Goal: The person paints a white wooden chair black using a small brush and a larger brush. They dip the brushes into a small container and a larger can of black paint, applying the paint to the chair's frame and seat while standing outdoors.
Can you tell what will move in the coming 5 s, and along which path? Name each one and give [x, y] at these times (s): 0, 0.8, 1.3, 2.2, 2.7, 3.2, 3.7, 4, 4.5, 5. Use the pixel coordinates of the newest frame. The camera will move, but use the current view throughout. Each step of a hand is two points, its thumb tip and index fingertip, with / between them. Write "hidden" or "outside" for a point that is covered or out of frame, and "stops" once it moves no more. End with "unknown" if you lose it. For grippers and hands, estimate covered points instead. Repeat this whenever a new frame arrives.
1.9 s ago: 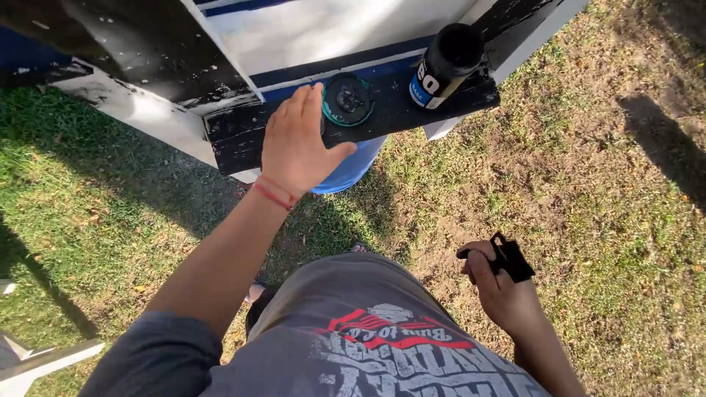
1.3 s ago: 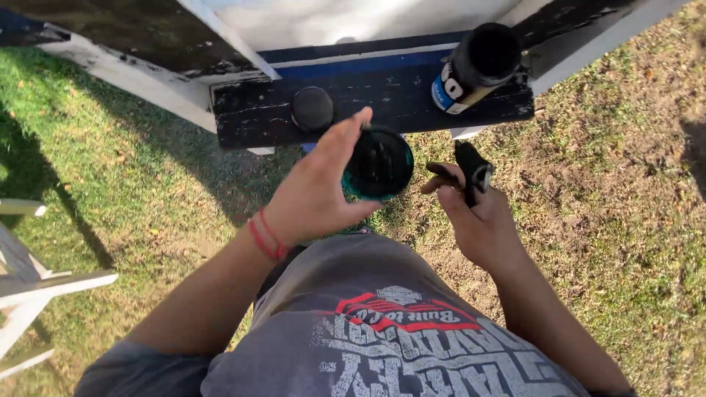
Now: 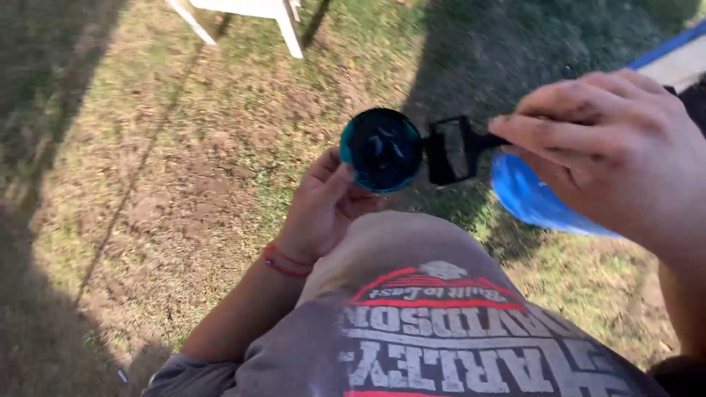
green lid with black paint: [382, 150] [605, 162] outside outside [683, 56] [681, 54] [667, 52] stops
small black paint roller: [477, 144] [663, 166] outside outside outside outside outside outside outside outside
left hand: [349, 166]/[355, 161] [562, 162]/[560, 159] [700, 149]/[685, 147] [677, 35]/[667, 46] [647, 42]/[644, 49] [648, 44]/[644, 51] [635, 42]/[632, 50] [636, 45]/[638, 50] [629, 44]/[630, 49] [630, 45]/[630, 49]
right hand: [510, 142]/[496, 129] [691, 174]/[685, 158] outside outside outside outside outside outside outside outside

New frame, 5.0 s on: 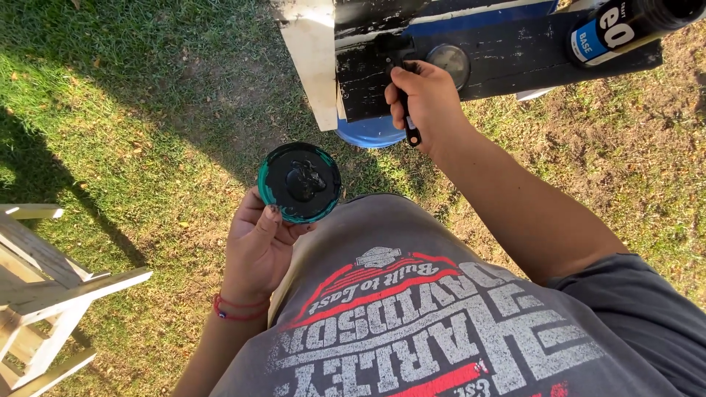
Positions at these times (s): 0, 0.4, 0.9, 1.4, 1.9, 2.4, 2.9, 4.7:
green lid with black paint: [299, 183] [299, 184] [299, 186] [289, 195] [288, 192] [287, 194] [286, 194] [215, 240]
small black paint roller: [402, 82] [417, 83] [387, 41] [377, 43] [377, 44] [377, 36] [385, 42] hidden
left hand: [275, 208]/[279, 198] [273, 209]/[280, 194] [273, 213]/[280, 197] [263, 223]/[270, 206] [262, 220]/[271, 206] [261, 221]/[268, 208] [262, 219]/[267, 204] [211, 266]/[215, 265]
right hand: [394, 73]/[393, 78] [410, 75]/[407, 87] [403, 57]/[411, 55] [392, 60]/[395, 55] [390, 57]/[393, 53] [390, 50]/[391, 49] [398, 55]/[401, 55] [176, 118]/[180, 123]

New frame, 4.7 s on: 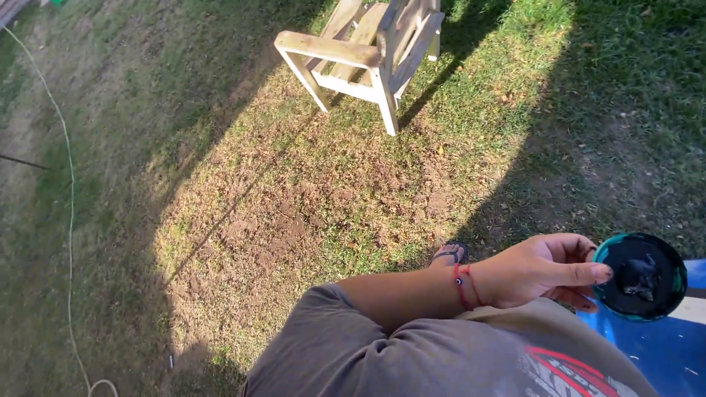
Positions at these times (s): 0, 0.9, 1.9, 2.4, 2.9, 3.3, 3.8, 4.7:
green lid with black paint: [639, 277] [673, 295] [690, 301] [692, 297] [687, 300] [677, 297] [673, 302] [670, 300]
left hand: [600, 273]/[587, 270] [632, 275]/[644, 276] [650, 276]/[662, 280] [654, 273]/[660, 276] [651, 275]/[658, 280] [639, 275]/[648, 279] stops
right hand: [658, 168]/[651, 172] outside outside outside outside outside outside outside

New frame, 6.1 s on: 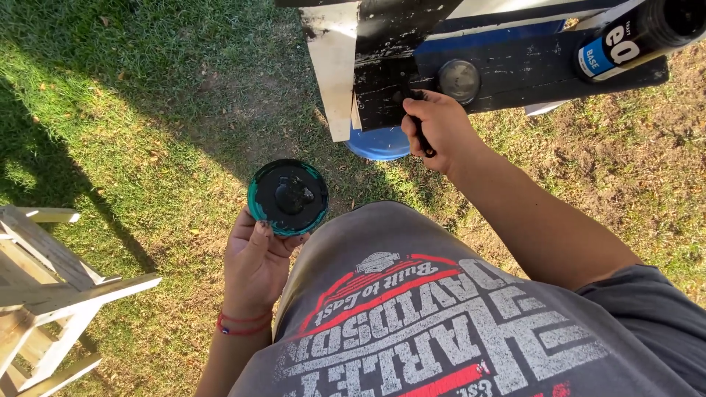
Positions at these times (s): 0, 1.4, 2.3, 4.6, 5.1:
green lid with black paint: [288, 197] [290, 200] [293, 201] [233, 256] [208, 295]
small black paint roller: [411, 109] [442, 90] [414, 100] hidden hidden
left hand: [261, 223]/[269, 210] [268, 226]/[274, 205] [268, 224]/[276, 208] [227, 288]/[230, 283] [206, 329]/[209, 323]
right hand: [413, 102]/[403, 97] [438, 88]/[433, 85] [409, 92]/[408, 93] unknown

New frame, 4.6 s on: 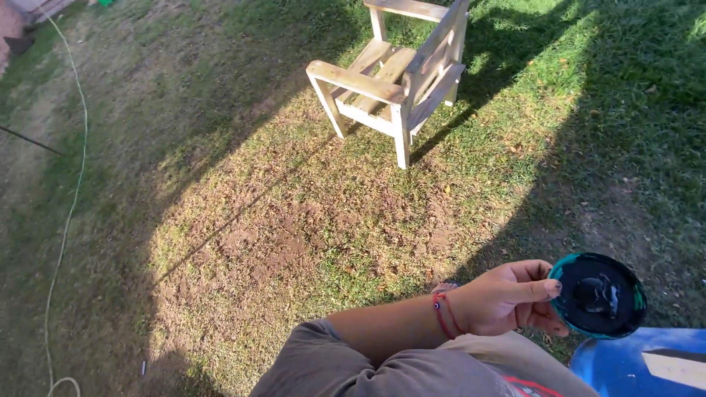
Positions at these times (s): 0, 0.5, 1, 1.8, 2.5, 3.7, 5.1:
green lid with black paint: [597, 294] [557, 275] [562, 289] outside outside outside outside
left hand: [554, 286]/[555, 286] [517, 272]/[519, 272] [513, 282]/[518, 271] [662, 331]/[669, 327] [665, 330]/[664, 328] [669, 319]/[671, 318] [670, 317]/[681, 319]

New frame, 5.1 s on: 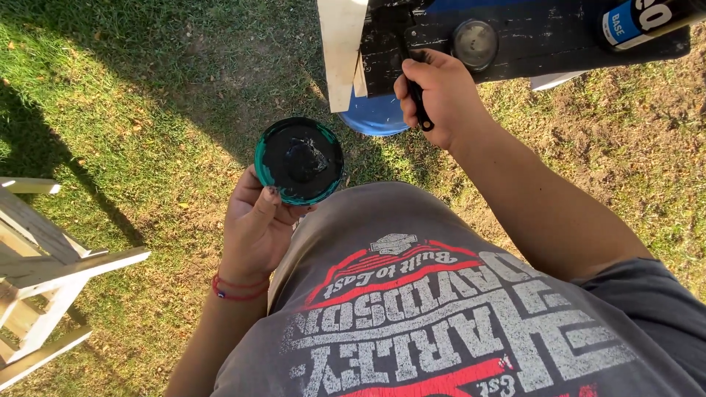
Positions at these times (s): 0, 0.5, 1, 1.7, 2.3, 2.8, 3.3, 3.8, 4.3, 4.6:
small black paint roller: [407, 64] [422, 57] [404, 58] [423, 66] [434, 68] [463, 59] [468, 43] [460, 45] [446, 52] [460, 50]
right hand: [406, 63]/[406, 75] [420, 54]/[420, 65] [402, 57]/[403, 60] [423, 65]/[428, 67] [431, 69]/[432, 74] [459, 64]/[460, 72] [468, 33]/[464, 38] [459, 37]/[461, 44] [446, 49]/[448, 61] [462, 60]/[462, 70]

